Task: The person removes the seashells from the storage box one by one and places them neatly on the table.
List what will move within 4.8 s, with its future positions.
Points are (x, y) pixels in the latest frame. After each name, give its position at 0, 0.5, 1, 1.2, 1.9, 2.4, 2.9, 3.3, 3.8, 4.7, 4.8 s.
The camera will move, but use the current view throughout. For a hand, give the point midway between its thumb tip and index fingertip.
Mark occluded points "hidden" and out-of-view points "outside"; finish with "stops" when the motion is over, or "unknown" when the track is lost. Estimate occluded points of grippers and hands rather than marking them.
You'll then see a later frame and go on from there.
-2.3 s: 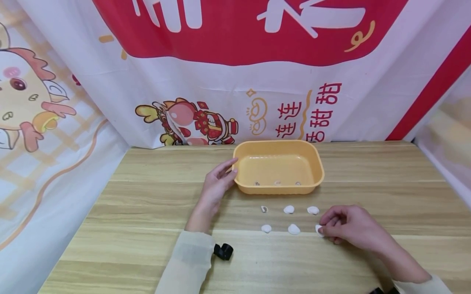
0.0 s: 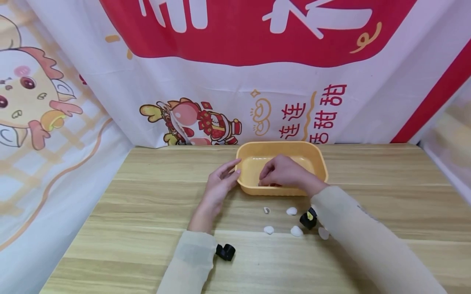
small gray seashell: (260, 185) (259, 184) (259, 185) (259, 184) (257, 185) (256, 179) (265, 177) (272, 188) (280, 195) (273, 215) (272, 222)
right hand: (256, 182) (254, 183) (254, 183) (254, 184) (253, 183) (253, 178) (262, 176) (271, 187) (279, 194) (271, 214) (270, 220)

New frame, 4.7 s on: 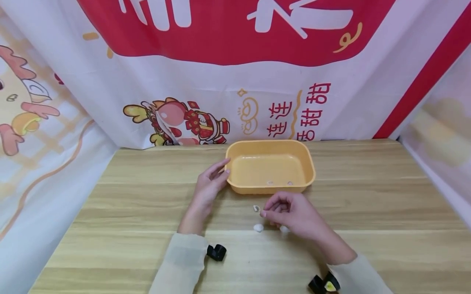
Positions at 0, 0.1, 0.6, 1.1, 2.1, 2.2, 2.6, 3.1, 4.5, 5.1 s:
small gray seashell: (262, 214) (262, 221) (259, 239) (259, 245) stops
right hand: (260, 213) (260, 219) (256, 239) (255, 245) (256, 245) (255, 244) (267, 223) (294, 205) (268, 181) (268, 182)

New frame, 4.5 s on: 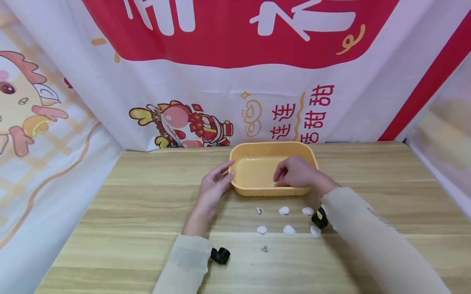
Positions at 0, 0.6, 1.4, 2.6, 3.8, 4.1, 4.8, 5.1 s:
small cream seashell: (274, 185) (274, 184) (272, 183) (272, 167) (281, 171) (284, 195) (289, 243) (291, 244)
right hand: (271, 183) (271, 184) (270, 183) (269, 167) (279, 172) (282, 196) (288, 243) (288, 244)

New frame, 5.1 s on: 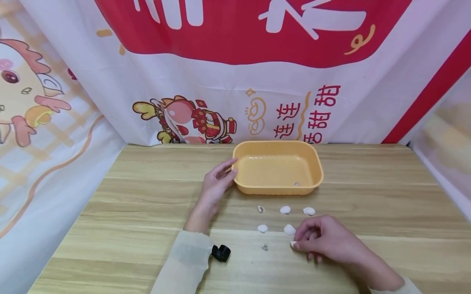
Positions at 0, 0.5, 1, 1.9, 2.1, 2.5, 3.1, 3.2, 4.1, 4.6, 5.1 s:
small white and brown seashell: (297, 184) (297, 184) (297, 184) (297, 184) (297, 184) (297, 184) (297, 184) (297, 184) (294, 183) (293, 182) (286, 181)
right hand: (290, 244) (288, 247) (290, 248) (291, 248) (291, 248) (294, 238) (318, 202) (316, 196) (288, 182) (297, 180) (282, 181)

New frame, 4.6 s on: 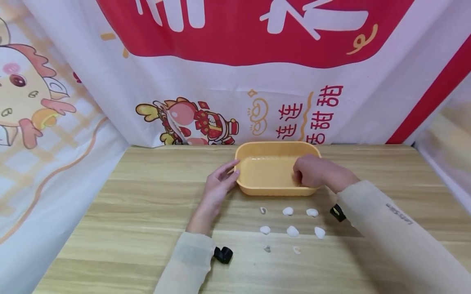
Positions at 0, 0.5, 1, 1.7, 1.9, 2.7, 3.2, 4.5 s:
small white and brown seashell: (296, 183) (288, 182) (287, 175) (286, 172) (287, 169) (289, 174) (311, 215) (325, 251)
right hand: (299, 181) (285, 182) (284, 176) (284, 173) (284, 170) (286, 174) (306, 215) (319, 251)

